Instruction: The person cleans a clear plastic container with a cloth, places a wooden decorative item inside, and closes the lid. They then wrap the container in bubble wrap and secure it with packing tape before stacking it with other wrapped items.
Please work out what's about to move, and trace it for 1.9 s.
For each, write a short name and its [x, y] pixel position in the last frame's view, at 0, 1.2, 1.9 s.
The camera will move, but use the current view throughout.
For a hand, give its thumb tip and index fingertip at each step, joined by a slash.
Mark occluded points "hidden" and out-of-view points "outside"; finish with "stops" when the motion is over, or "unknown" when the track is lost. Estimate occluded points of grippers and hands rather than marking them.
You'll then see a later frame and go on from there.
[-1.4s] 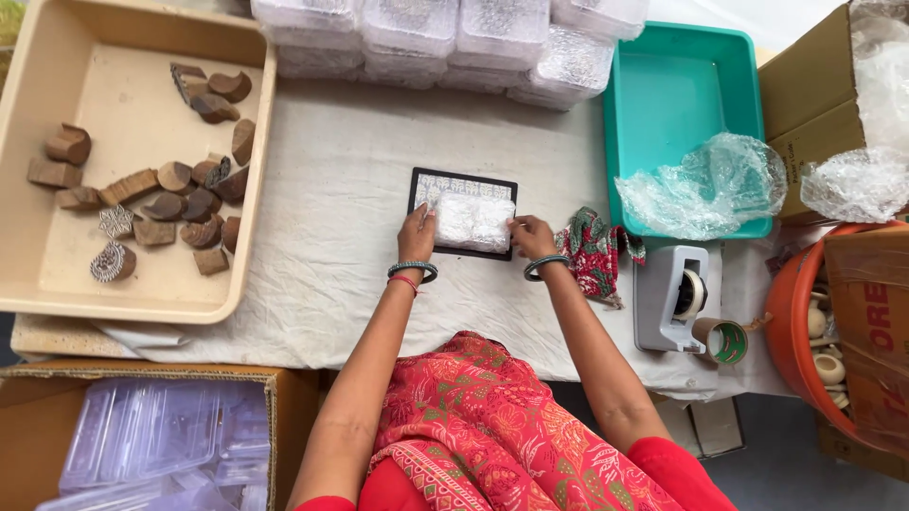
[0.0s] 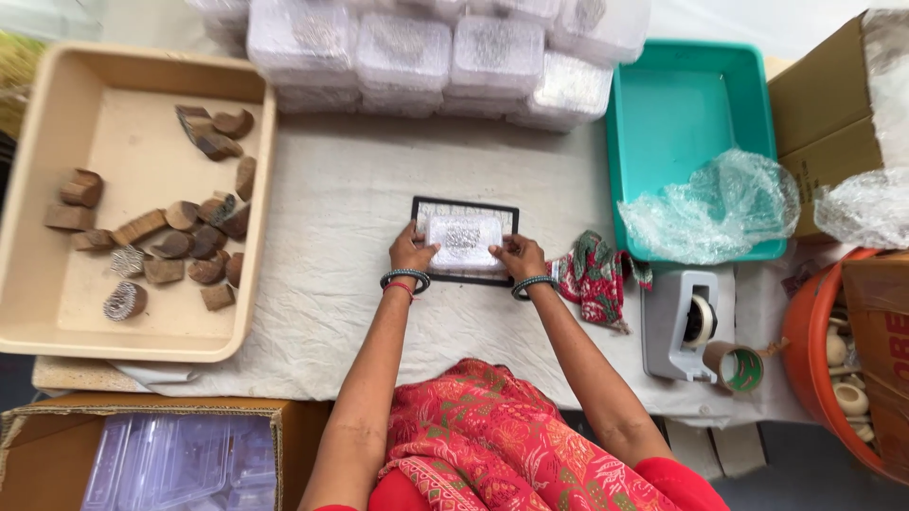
bubble-wrapped clear plastic container: [464, 243] [424, 273] [595, 101]
left hand: [438, 245]/[418, 224] [388, 269]/[380, 259] [378, 282]/[390, 283]
right hand: [489, 247]/[501, 239] [458, 276]/[459, 285] [627, 125]/[619, 134]

